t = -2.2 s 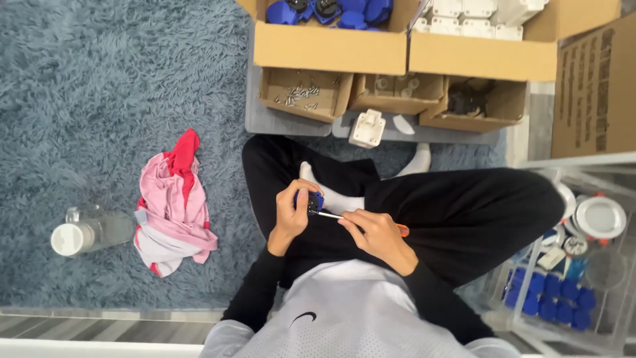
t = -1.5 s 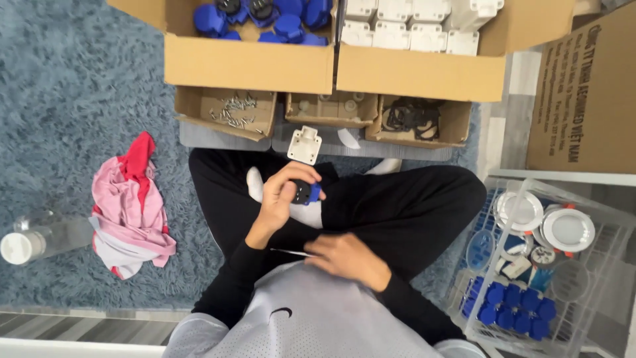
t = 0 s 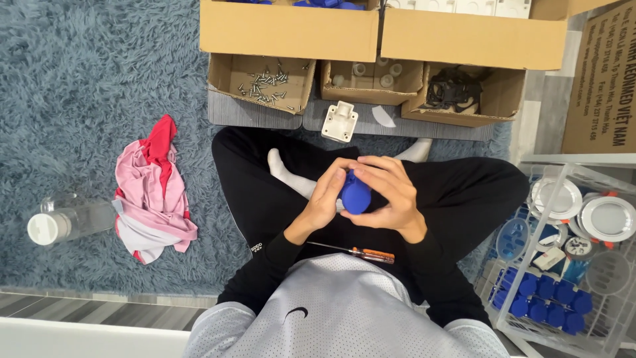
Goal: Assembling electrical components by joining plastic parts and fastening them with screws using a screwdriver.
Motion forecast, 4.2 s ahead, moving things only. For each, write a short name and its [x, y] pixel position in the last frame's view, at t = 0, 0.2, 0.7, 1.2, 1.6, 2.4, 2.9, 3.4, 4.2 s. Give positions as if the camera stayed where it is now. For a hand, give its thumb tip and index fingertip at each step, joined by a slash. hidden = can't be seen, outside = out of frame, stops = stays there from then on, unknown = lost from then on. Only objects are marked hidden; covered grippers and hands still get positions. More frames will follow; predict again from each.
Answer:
left hand: [338, 170]/[363, 170] [339, 170]/[363, 175] [347, 175]/[367, 192] [352, 178]/[371, 196] [342, 181]/[365, 176] [360, 207]/[355, 165] [355, 203]/[347, 159] [354, 200]/[352, 164] [348, 196]/[343, 163]
right hand: [337, 205]/[353, 169] [347, 213]/[355, 176] [390, 159]/[377, 179] [392, 169]/[376, 183] [342, 213]/[361, 177] [368, 198]/[368, 165] [369, 187]/[370, 171] stops

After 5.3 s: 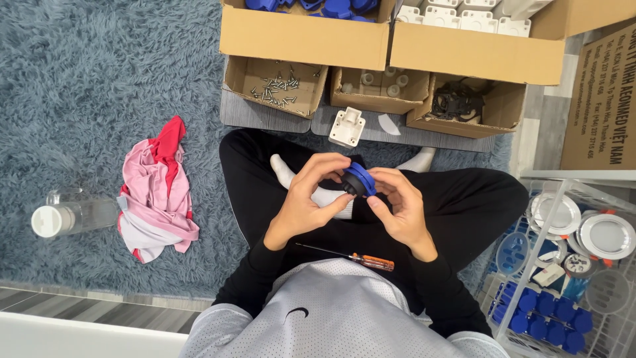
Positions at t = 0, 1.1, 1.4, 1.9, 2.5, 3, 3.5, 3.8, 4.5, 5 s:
blue and black socket with hinged lid: [359, 181] [358, 182] [359, 183] [366, 186] [355, 185] [353, 186] [353, 195] [356, 203] [357, 199] [358, 127]
left hand: [353, 193]/[350, 160] [351, 194]/[350, 164] [350, 195]/[349, 164] [351, 195]/[351, 168] [350, 195]/[357, 162] [347, 202]/[351, 157] [339, 187]/[360, 162] [339, 184]/[368, 169] [340, 182]/[370, 176] [367, 149]/[378, 101]
right hand: [369, 196]/[370, 173] [365, 199]/[369, 173] [364, 201]/[368, 173] [361, 205]/[372, 166] [351, 195]/[358, 186] [346, 203]/[355, 182] [341, 207]/[355, 178] [343, 222]/[358, 181] [387, 190]/[364, 185] [370, 173]/[388, 149]

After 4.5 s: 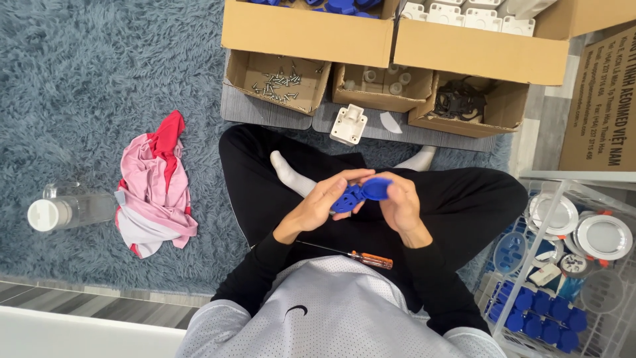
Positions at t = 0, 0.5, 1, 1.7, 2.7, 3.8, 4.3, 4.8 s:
blue and black socket with hinged lid: [358, 196] [362, 122] hidden hidden hidden hidden hidden hidden
white plastic socket housing: [349, 124] [349, 124] [349, 124] [347, 118] [372, 162] [372, 170] [357, 134] [363, 131]
left hand: [341, 178]/[371, 173] [371, 145]/[383, 96] [353, 82]/[348, 41] [359, 131]/[343, 99] [375, 182]/[378, 145] [366, 195]/[369, 138] [360, 155]/[357, 115] [361, 153]/[365, 115]
right hand: [388, 187]/[366, 181] [371, 170]/[390, 146] [379, 164]/[393, 141] [377, 155]/[383, 142] [370, 173]/[381, 142] [370, 194]/[421, 156] [385, 145]/[399, 124] [397, 139]/[398, 132]

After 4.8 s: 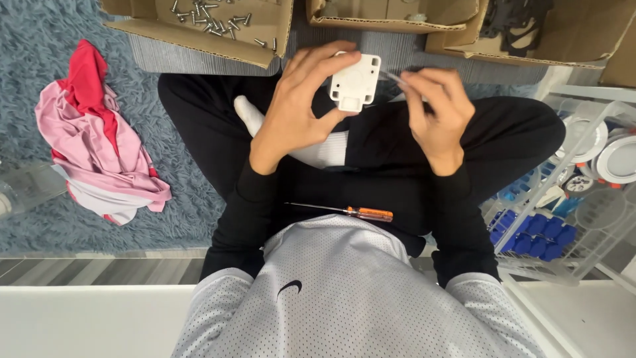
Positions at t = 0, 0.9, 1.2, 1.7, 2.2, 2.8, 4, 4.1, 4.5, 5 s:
thin white plastic scrap: [394, 78] [366, 68] [366, 67] [363, 67] [362, 65] [378, 78] hidden hidden hidden hidden
left hand: [354, 112]/[358, 56] [345, 113]/[358, 57] [342, 112]/[356, 56] [345, 112]/[355, 56] [342, 115]/[353, 52] [348, 114]/[347, 44] stops
right hand: [403, 82]/[405, 73] [377, 76]/[367, 61] [378, 72]/[367, 59] [375, 71]/[362, 56] [377, 72]/[366, 55] [384, 79]/[380, 75] [354, 84]/[346, 80] [355, 87]/[345, 83] stops

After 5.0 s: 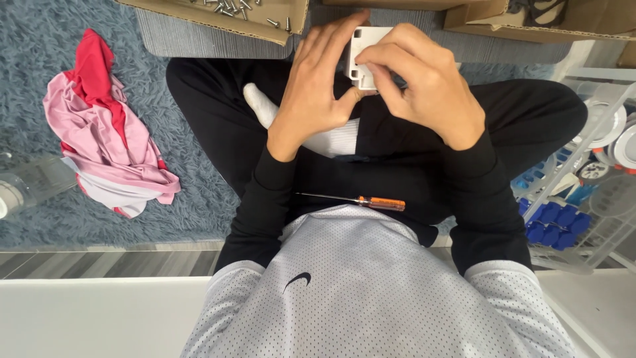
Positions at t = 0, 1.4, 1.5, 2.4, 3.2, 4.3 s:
white plastic socket housing: [367, 59] [367, 75] [365, 79] stops
left hand: [379, 91]/[364, 17] [366, 105]/[373, 34] [383, 118]/[374, 41] [373, 97]/[374, 39] [375, 97]/[371, 45] [372, 99]/[372, 38]
right hand: [373, 64]/[363, 57] [362, 51]/[370, 49] [363, 55]/[368, 52] [368, 52]/[371, 56] [362, 48]/[370, 54] [364, 59]/[368, 61]

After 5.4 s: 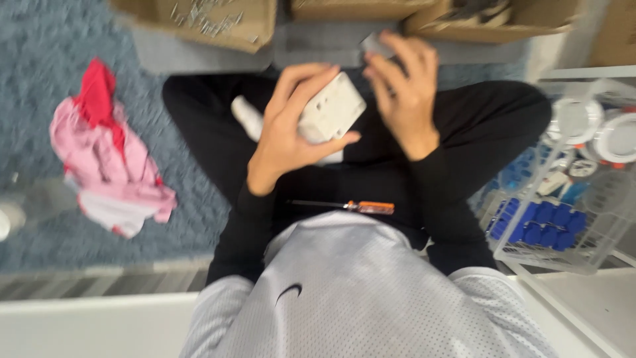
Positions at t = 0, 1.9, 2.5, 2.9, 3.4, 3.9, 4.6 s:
white plastic socket housing: hidden hidden hidden hidden hidden [531, 198] [444, 95]
left hand: [356, 139]/[336, 73] [357, 129]/[354, 108] [357, 141]/[359, 122] [357, 138]/[360, 121] [359, 139]/[361, 121] [363, 140]/[366, 121] [396, 115]/[398, 74]

